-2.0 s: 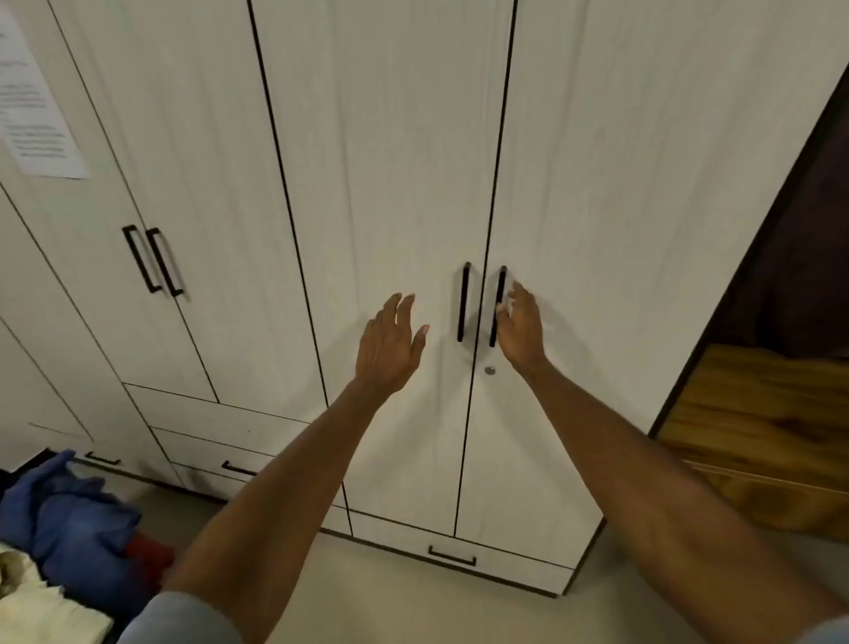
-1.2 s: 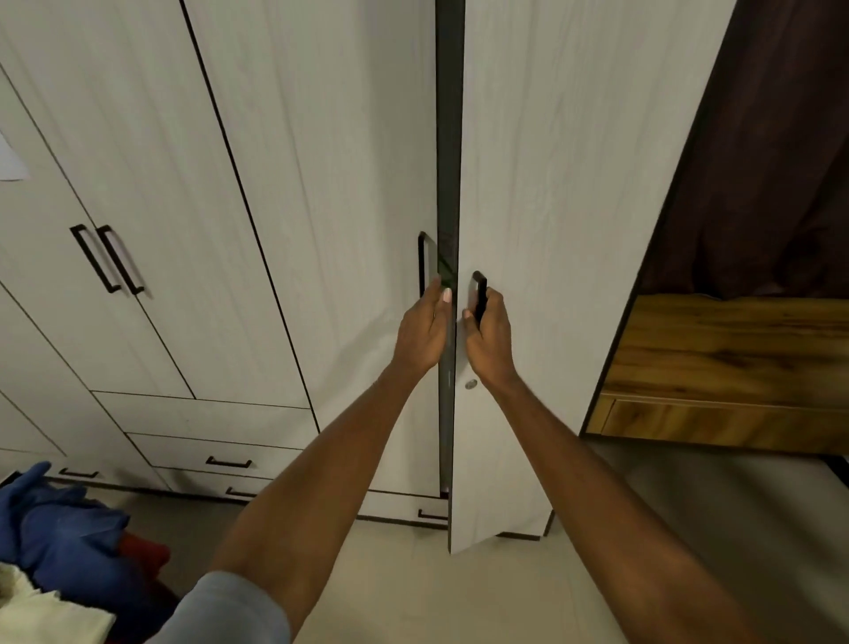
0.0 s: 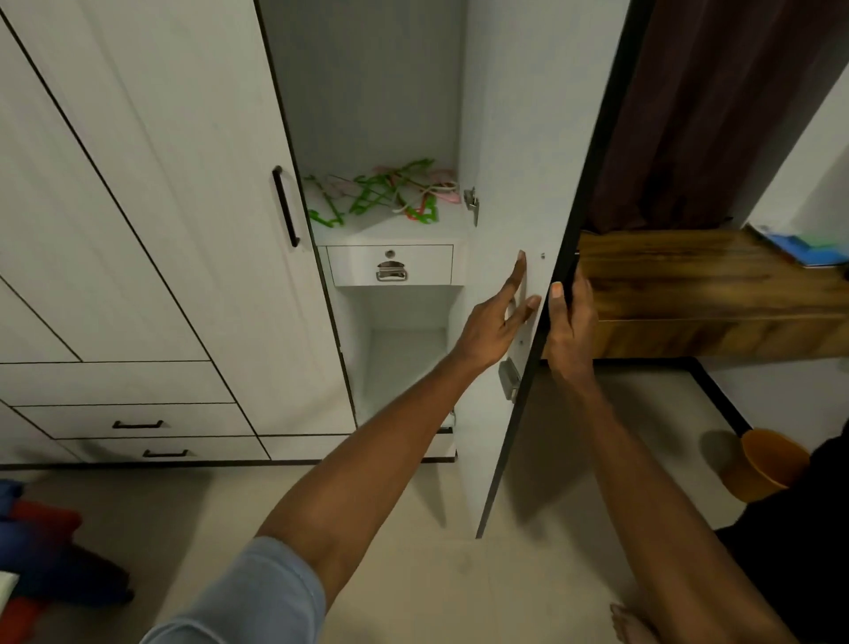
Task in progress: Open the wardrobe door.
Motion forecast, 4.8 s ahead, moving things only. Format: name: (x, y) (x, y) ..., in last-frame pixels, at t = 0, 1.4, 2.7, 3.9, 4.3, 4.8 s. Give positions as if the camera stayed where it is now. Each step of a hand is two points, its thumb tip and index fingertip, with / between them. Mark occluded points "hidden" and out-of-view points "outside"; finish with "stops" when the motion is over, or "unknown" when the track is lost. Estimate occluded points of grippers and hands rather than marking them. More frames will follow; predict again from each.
light wood wardrobe door with keyhole: (524, 232) (554, 220) (554, 220) hidden hidden hidden
light wood wardrobe door with black handle: (196, 206) (196, 206) (202, 154) (19, 209) outside outside
left hand: (536, 296)/(520, 254) (470, 321)/(446, 298) (289, 197)/(290, 206) (2, 290)/(42, 301) outside outside
right hand: (558, 284)/(564, 261) (493, 334)/(507, 302) (306, 210)/(293, 208) (42, 305)/(50, 260) outside outside

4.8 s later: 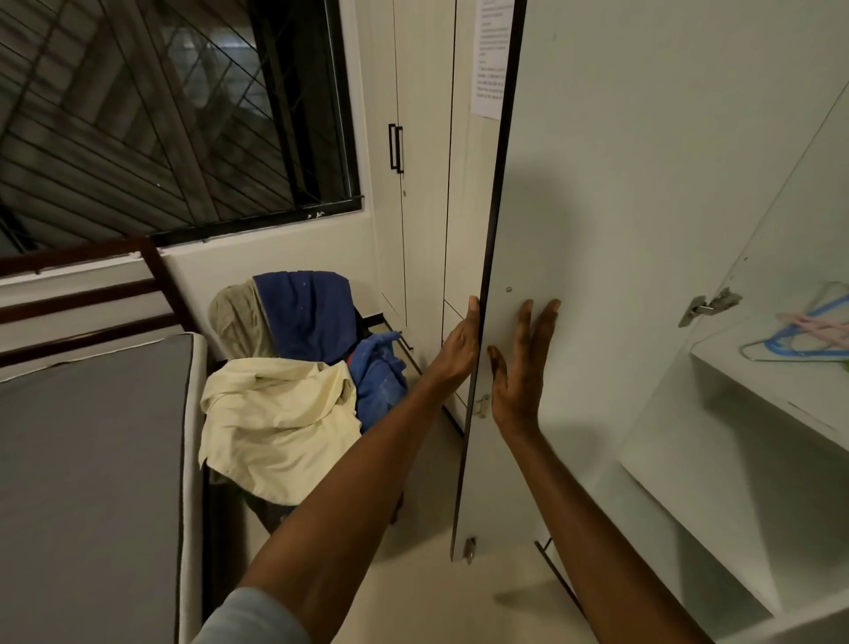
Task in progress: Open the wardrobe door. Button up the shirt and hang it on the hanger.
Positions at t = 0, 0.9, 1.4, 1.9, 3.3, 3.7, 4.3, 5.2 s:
light wood wardrobe door with black handle: (593, 285) (588, 311) (588, 311) (588, 311) hidden hidden hidden hidden
cream button-up shirt: (281, 425) (281, 425) (281, 425) (281, 425) (277, 403) (260, 380) (207, 367) outside
left hand: (472, 311)/(479, 303) (401, 356)/(410, 364) (194, 446)/(212, 453) (139, 481)/(158, 498) (195, 429)/(190, 426) (180, 376)/(187, 370) (146, 350)/(135, 352) outside
right hand: (494, 344)/(534, 307) (423, 381)/(454, 342) (276, 448)/(296, 404) (206, 445)/(213, 413) (198, 441)/(216, 409) (204, 379)/(201, 372) (105, 278)/(91, 284) outside

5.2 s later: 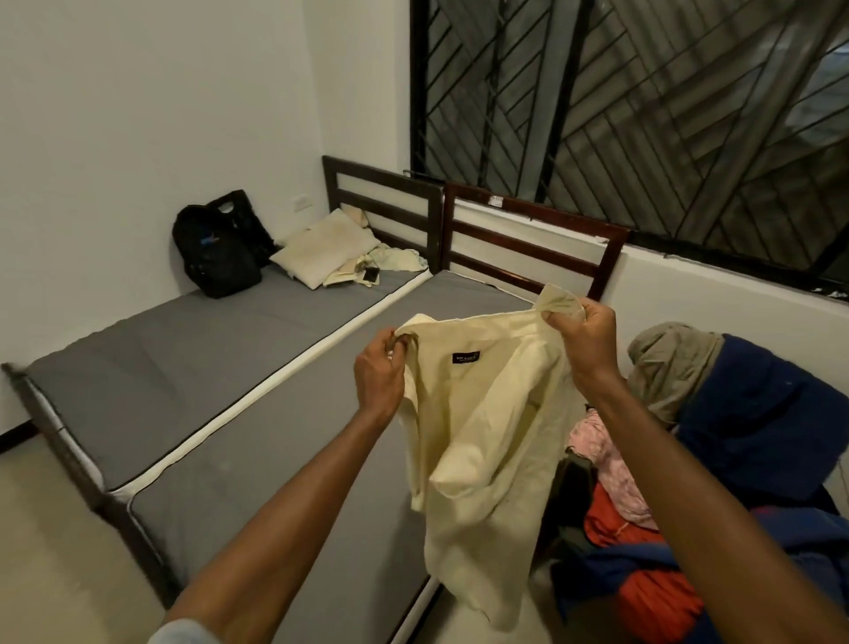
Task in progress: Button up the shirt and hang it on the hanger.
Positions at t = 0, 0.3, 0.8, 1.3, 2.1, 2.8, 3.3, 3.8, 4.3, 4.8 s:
cream button-up shirt: (484, 445) (428, 456) (392, 442) (380, 417) (386, 481) (386, 477) (370, 467) (381, 475) (377, 466) (376, 470)
left hand: (399, 340)/(403, 348) (353, 350)/(351, 380) (327, 363)/(313, 381) (317, 349)/(319, 360) (333, 507)/(309, 511) (332, 524)/(330, 517) (289, 508)/(283, 519) (378, 542)/(366, 545) (369, 518)/(357, 518) (311, 513)/(307, 535)
right hand: (546, 312)/(548, 311) (499, 344)/(501, 354) (458, 351)/(459, 356) (399, 339)/(397, 335) (441, 466)/(451, 459) (451, 470)/(459, 470) (435, 436)/(441, 437) (401, 523)/(395, 506) (343, 493)/(356, 491) (360, 492)/(355, 490)

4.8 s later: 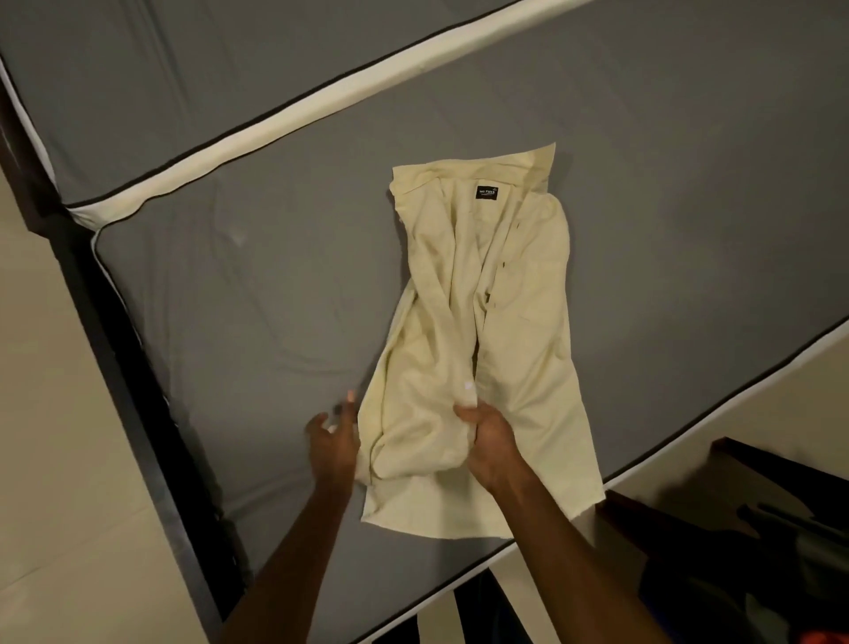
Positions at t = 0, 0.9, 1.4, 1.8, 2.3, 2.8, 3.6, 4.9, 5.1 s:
cream button-up shirt: (480, 356) (477, 348) (479, 339) (473, 332) stops
left hand: (353, 402)/(342, 420) (400, 336)/(392, 325) (436, 230)/(426, 233) (395, 206)/(402, 178) (455, 264)/(451, 242) (484, 262)/(479, 252) (482, 261)/(485, 256) (484, 252)/(480, 250) (479, 245)/(475, 244)
right hand: (446, 415)/(438, 400) (490, 362)/(492, 356) (503, 220)/(528, 230) (496, 227)/(525, 228) (526, 240)/(538, 241) (506, 231)/(518, 233) (504, 267)/(511, 264) (485, 255)/(486, 254) (484, 249)/(485, 250)

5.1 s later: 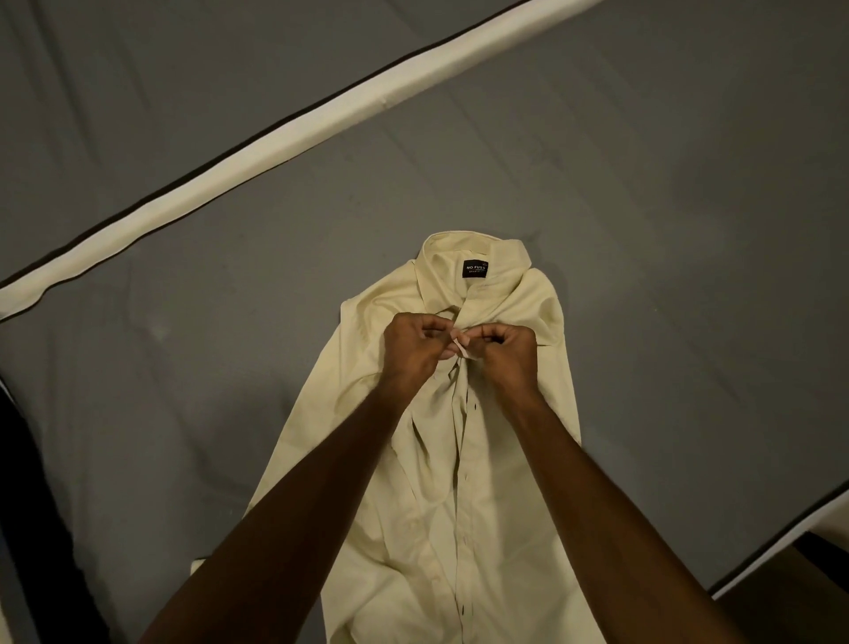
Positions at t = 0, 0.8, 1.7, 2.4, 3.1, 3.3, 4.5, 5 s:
cream button-up shirt: (451, 449) (450, 452) (447, 461) (452, 464) (451, 465) (452, 465) (449, 469) (445, 470)
left hand: (455, 331)/(450, 329) (438, 395)/(440, 382) (445, 406)/(439, 402) (463, 411)/(458, 407) (453, 408)/(454, 402) (454, 410)/(456, 403) (412, 463)/(419, 463) (419, 432)/(417, 426)
right hand: (461, 339)/(463, 340) (467, 423)/(478, 408) (455, 407)/(474, 398) (470, 412)/(477, 412) (471, 420)/(463, 410) (466, 413)/(466, 411) (485, 452)/(487, 448) (467, 456)/(469, 460)

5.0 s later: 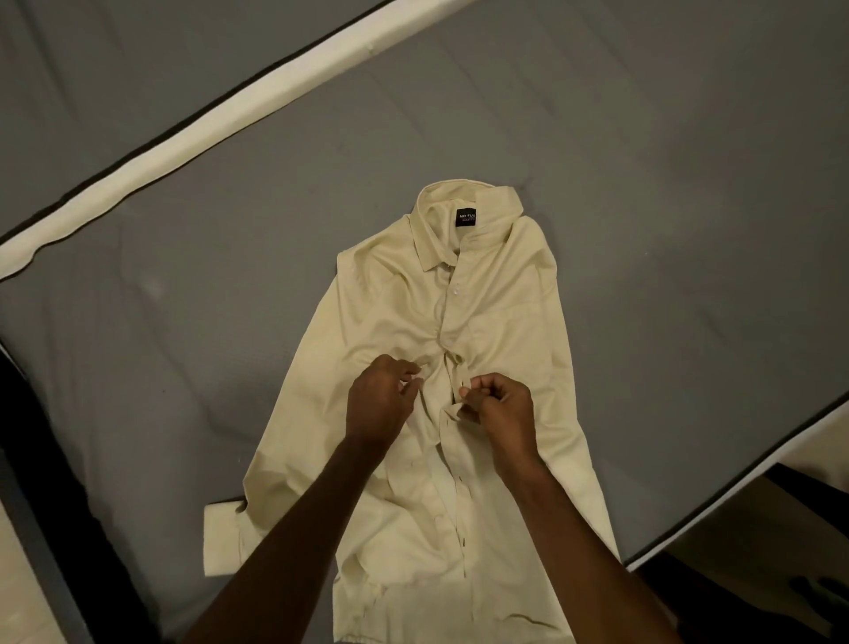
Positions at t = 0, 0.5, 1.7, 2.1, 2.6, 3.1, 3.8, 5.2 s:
left hand: (418, 376)/(416, 371) (443, 395)/(445, 390) (441, 388)/(440, 385) (442, 364)/(442, 360) (415, 424)/(410, 411) (416, 420)/(411, 420) (447, 446)/(446, 439) (445, 440)/(435, 433)
right hand: (465, 395)/(467, 398) (454, 400)/(459, 396) (453, 392)/(455, 389) (456, 377)/(458, 375) (430, 445)/(448, 431) (435, 440)/(455, 426) (468, 444)/(468, 442) (453, 447)/(455, 446)

